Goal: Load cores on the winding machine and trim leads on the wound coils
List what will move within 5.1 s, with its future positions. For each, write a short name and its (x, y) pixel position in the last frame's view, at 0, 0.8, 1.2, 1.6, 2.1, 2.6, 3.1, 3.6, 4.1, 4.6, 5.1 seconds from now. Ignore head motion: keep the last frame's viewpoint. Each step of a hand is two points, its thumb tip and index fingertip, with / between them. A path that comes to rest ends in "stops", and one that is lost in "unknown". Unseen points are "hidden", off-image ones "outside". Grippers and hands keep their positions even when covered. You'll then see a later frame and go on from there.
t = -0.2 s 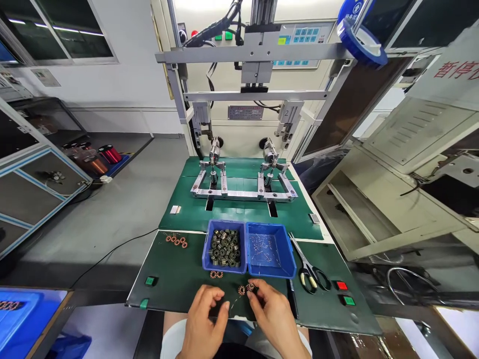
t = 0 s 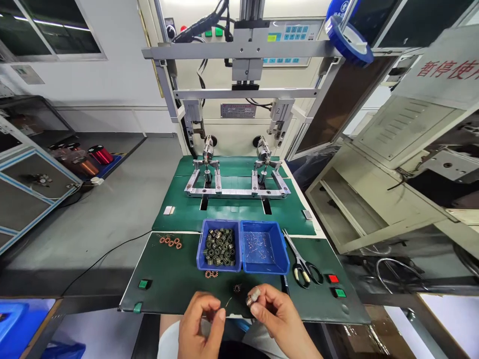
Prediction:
copper-wound coil: (251, 297) (246, 315) (246, 319) (246, 319) (247, 318) (252, 309) (260, 283) stops
copper-wound coil: (237, 288) (237, 288) (237, 288) (237, 288) (237, 288) (237, 288) (235, 287) (231, 302) (231, 304) (229, 296) (207, 290)
black marker pen: (285, 285) (285, 285) (285, 285) (285, 285) (285, 285) (285, 285) (285, 285) (285, 285) (293, 287) (317, 329) outside
left hand: (222, 307)/(222, 305) (245, 307)/(245, 308) (242, 305)/(250, 312) (242, 305)/(252, 308) (244, 304)/(250, 310) (240, 307)/(243, 312) (236, 291)/(237, 285) (232, 302)/(235, 296) (232, 303)/(234, 284) (232, 299)/(232, 293) (195, 279)/(205, 275)
right hand: (248, 300)/(251, 308) (248, 299)/(253, 308) (247, 298)/(252, 308) (249, 294)/(243, 294) (250, 289)/(247, 299) (254, 294)/(251, 298) (272, 289)/(265, 278) (309, 278)/(302, 277) (291, 288)/(295, 302) (294, 323)/(294, 332) unknown

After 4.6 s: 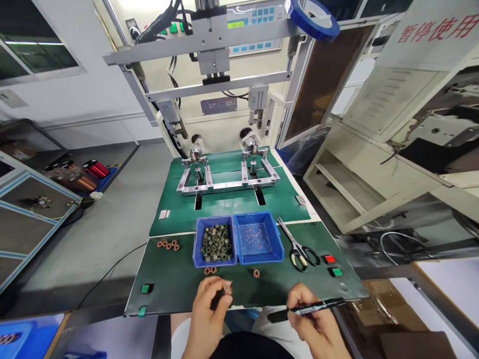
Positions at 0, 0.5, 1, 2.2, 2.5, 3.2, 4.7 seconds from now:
copper-wound coil: (256, 272) (256, 272) (256, 272) (256, 272) (256, 272) (255, 281) (245, 300)
copper-wound coil: (227, 289) (197, 286) (214, 304) (212, 293) (207, 282) stops
black marker pen: (307, 309) (219, 351) (243, 332) (278, 333) (286, 327) (333, 325) (297, 332)
left hand: (230, 292)/(230, 286) (184, 277)/(195, 273) (214, 299)/(227, 293) (216, 296)/(217, 291) (198, 287)/(197, 278) (258, 284)/(261, 282) (244, 303)/(250, 293)

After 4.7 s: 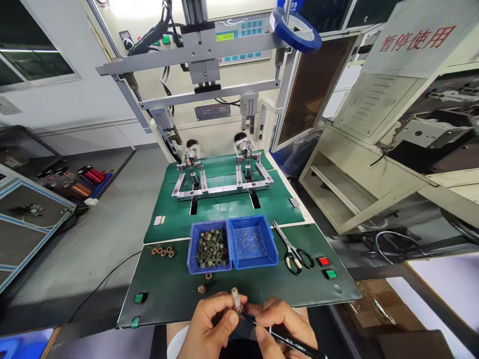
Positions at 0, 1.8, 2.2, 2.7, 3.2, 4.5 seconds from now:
copper-wound coil: (239, 307) (237, 282) stops
copper-wound coil: (202, 289) (202, 289) (202, 289) (202, 289) (204, 310) (207, 315)
black marker pen: (284, 338) (255, 339) (258, 337) (256, 246) stops
left hand: (237, 309)/(244, 300) (197, 274)/(199, 282) (196, 293)/(205, 301) (192, 303)/(184, 296) (209, 312)/(205, 307) (213, 319)/(208, 324)
right hand: (260, 319)/(260, 332) (233, 338)/(234, 333) (231, 347)/(228, 330) (262, 261)/(257, 255) (218, 311)/(208, 303) (204, 316)/(205, 312)

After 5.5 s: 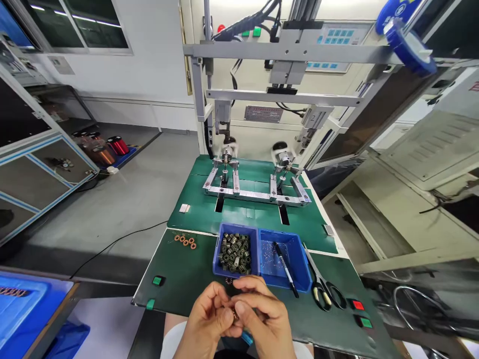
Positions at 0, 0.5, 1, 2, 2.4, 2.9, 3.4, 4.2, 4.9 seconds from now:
copper-wound coil: (234, 314) (244, 328) (253, 340) (275, 331) (283, 327) (290, 295) hidden hidden hidden
black-handled scissors: (320, 281) (320, 281) (320, 281) (320, 281) (323, 281) (334, 286) (320, 300) (318, 297) (330, 294)
left hand: (233, 308)/(226, 305) (238, 315)/(241, 316) (244, 329)/(253, 315) (276, 339)/(275, 348) (285, 311)/(278, 317) (293, 281)/(285, 288) (304, 278)/(292, 282) (306, 278)/(293, 281) (215, 283)/(216, 278)
right hand: (237, 303)/(228, 302) (256, 327)/(242, 312) (259, 332)/(247, 325) (277, 323)/(270, 319) (332, 294)/(326, 290) (340, 293)/(332, 284) (341, 325)/(315, 299) (328, 311)/(311, 300) (285, 311)/(279, 305)

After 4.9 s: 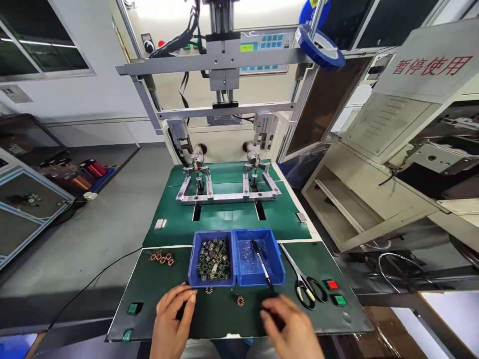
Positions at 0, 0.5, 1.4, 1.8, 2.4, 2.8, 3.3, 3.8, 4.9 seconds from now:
copper-wound coil: (240, 300) (231, 335) (225, 352) (199, 317) (213, 326) (217, 338) (224, 354) hidden hidden
left hand: (193, 296)/(196, 290) (223, 333)/(228, 311) (224, 336)/(226, 341) (198, 308)/(202, 313) (210, 317)/(210, 315) (214, 328)/(216, 321) (220, 341)/(238, 321) (238, 351)/(242, 358) (224, 304)/(234, 305)
right hand: (266, 307)/(261, 303) (221, 352)/(220, 332) (240, 344)/(233, 337) (228, 284)/(222, 282) (217, 313)/(212, 318) (226, 339)/(217, 313) (230, 341)/(225, 347) (236, 337)/(234, 346) unknown

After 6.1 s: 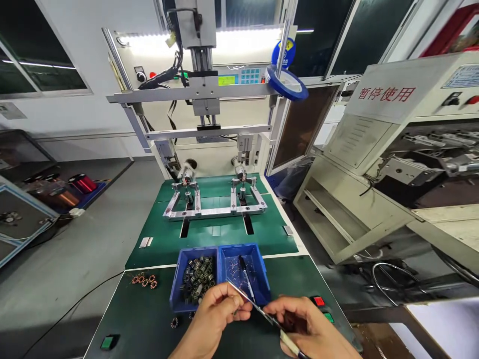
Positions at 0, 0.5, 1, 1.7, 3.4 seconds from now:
black-handled scissors: (269, 318) (272, 315) (273, 316) (292, 300) (287, 307)
left hand: (245, 293)/(241, 304) (249, 295)/(243, 299) (249, 295)/(243, 298) (168, 346)/(174, 352) (174, 334)/(183, 320)
right hand: (284, 343)/(266, 318) (283, 336)/(265, 318) (280, 332)/(267, 320) (296, 310)/(297, 300) (205, 351)/(200, 345)

